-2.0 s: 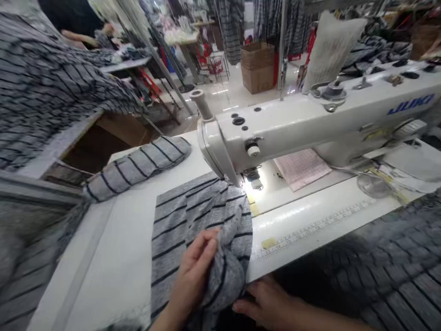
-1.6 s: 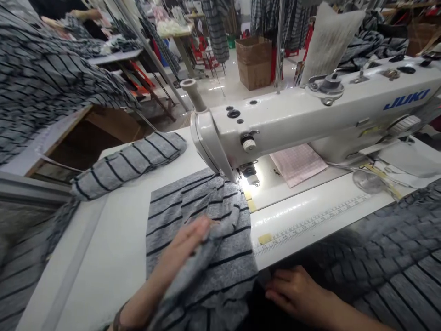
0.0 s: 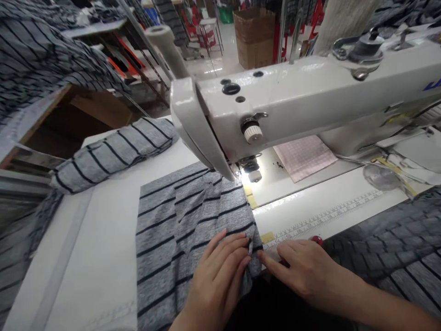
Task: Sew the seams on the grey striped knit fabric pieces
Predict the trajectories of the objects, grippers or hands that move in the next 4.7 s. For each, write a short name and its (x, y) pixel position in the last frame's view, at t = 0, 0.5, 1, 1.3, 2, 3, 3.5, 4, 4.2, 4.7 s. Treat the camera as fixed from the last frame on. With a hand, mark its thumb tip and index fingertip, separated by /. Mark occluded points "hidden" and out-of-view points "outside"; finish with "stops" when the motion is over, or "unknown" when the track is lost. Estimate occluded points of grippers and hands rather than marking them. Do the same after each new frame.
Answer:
grey striped knit garment: (192, 239) (193, 235) (192, 230) (189, 228) (181, 226) (176, 192) (180, 186) (180, 187) (181, 194) (181, 195)
red-handled thread snips: (316, 241) (316, 226) (296, 221) (296, 222) (300, 225) hidden hidden hidden (285, 164) (288, 160)
left hand: (242, 259)/(254, 256) (255, 263)/(259, 254) (245, 255)/(259, 259) (238, 225)/(246, 219) (237, 224)/(246, 216) (226, 195)/(233, 196) (223, 185)/(225, 191) (224, 183)/(226, 188) (225, 188)/(231, 191) (219, 195)/(230, 188)
right hand: (283, 266)/(261, 258) (283, 250)/(266, 240) (266, 253)/(253, 245) (265, 254)/(254, 248) (266, 245)/(256, 247) unknown

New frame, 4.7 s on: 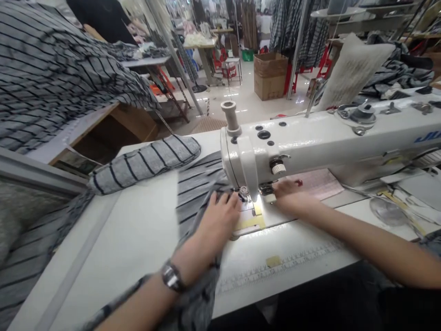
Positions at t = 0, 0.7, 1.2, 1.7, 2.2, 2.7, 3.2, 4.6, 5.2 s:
grey striped knit garment: (198, 207) (188, 213) (177, 246) (181, 254) (171, 254) (184, 281) (184, 291) (199, 308) (240, 310)
red-handled thread snips: (298, 184) (273, 225) (250, 265) (245, 266) (239, 267) hidden hidden hidden outside
left hand: (232, 210)/(242, 205) (236, 202)/(246, 199) (203, 308)/(221, 278) (217, 314)/(231, 284) (203, 293)/(222, 285) (224, 263)/(233, 247) (231, 280)/(237, 261) (173, 274)/(160, 298) (209, 291)/(216, 286)
right hand: (273, 195)/(265, 198) (283, 194)/(278, 185) (253, 259)/(260, 253) (236, 263)/(244, 257) (235, 282)/(246, 269) (277, 321)/(286, 326) (242, 244)/(252, 243) (263, 296)/(236, 285) outside

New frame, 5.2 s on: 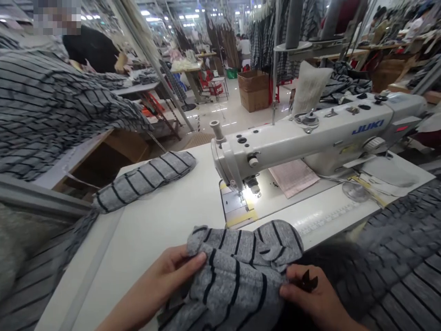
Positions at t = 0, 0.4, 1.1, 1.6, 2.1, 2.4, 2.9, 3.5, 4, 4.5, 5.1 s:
grey striped knit garment: (238, 276) (245, 267) (212, 308) (236, 252) (269, 223) (270, 223) (272, 224) (272, 223) (264, 228) (213, 228) (203, 227)
red-handled thread snips: (307, 281) (314, 260) hidden hidden hidden hidden hidden hidden hidden hidden hidden
left hand: (211, 260)/(217, 263) (210, 258)/(208, 254) (169, 299)/(159, 295) (220, 215)/(222, 213) (240, 214)/(242, 207) (240, 208)/(242, 207) (241, 208)/(240, 202) (239, 209)/(240, 201) (231, 207)/(237, 199) (222, 191)/(229, 188) (234, 253)/(231, 237)
right hand: (278, 288)/(294, 299) (291, 246)/(294, 250) unknown

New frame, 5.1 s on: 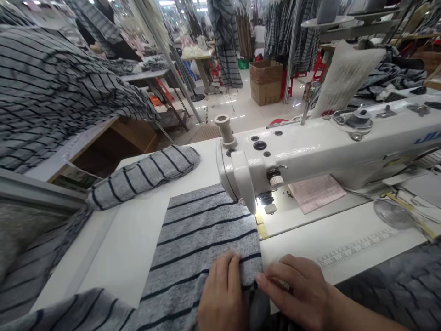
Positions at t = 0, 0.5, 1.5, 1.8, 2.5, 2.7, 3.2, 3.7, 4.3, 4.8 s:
grey striped knit garment: (203, 248) (200, 247) (191, 228) (192, 217) (194, 220) (193, 218) (191, 216) stops
red-handled thread snips: hidden hidden hidden (263, 242) (273, 242) (271, 239) (264, 233) (270, 232) stops
left hand: (239, 283)/(236, 259) (246, 246)/(248, 231) (240, 243)/(259, 233) (241, 219)/(244, 224) (244, 236)/(255, 233) (243, 229)/(255, 226) (243, 221)/(250, 220) (249, 226)/(253, 228) (246, 220)/(249, 221) (240, 227)/(251, 226)
right hand: (275, 291)/(259, 280) (278, 293)/(267, 288) (269, 252)/(264, 258) (260, 231)/(253, 231) (261, 232)/(258, 228) (262, 226)/(258, 227) (265, 220)/(256, 222) (269, 217)/(265, 218) (266, 225)/(258, 221) (265, 225)/(263, 222)

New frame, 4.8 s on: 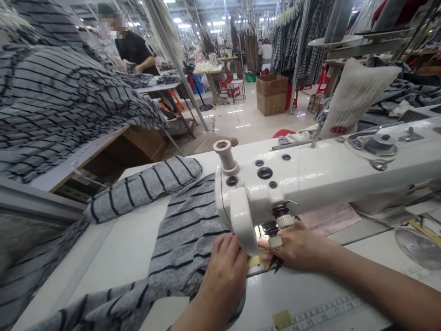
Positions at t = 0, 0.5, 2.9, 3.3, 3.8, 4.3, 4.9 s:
grey striped knit garment: (187, 239) (187, 235) hidden (183, 240) (181, 240) (196, 258) outside
red-handled thread snips: (276, 263) hidden hidden hidden hidden hidden outside
right hand: (270, 251)/(266, 247) (274, 244)/(274, 250) (287, 233)/(277, 237) (287, 236)/(274, 239) (284, 234)/(272, 234) (281, 312)/(261, 298) outside

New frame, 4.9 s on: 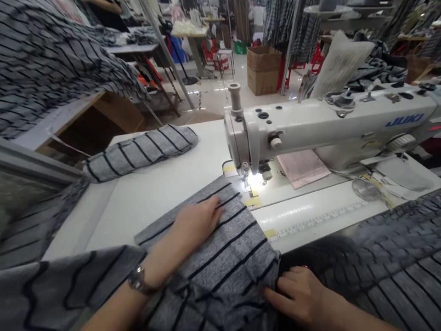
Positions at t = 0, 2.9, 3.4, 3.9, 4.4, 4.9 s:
grey striped knit garment: (220, 248) hidden hidden (203, 222) (196, 200) (196, 186)
red-handled thread snips: (304, 268) hidden hidden (299, 255) hidden hidden

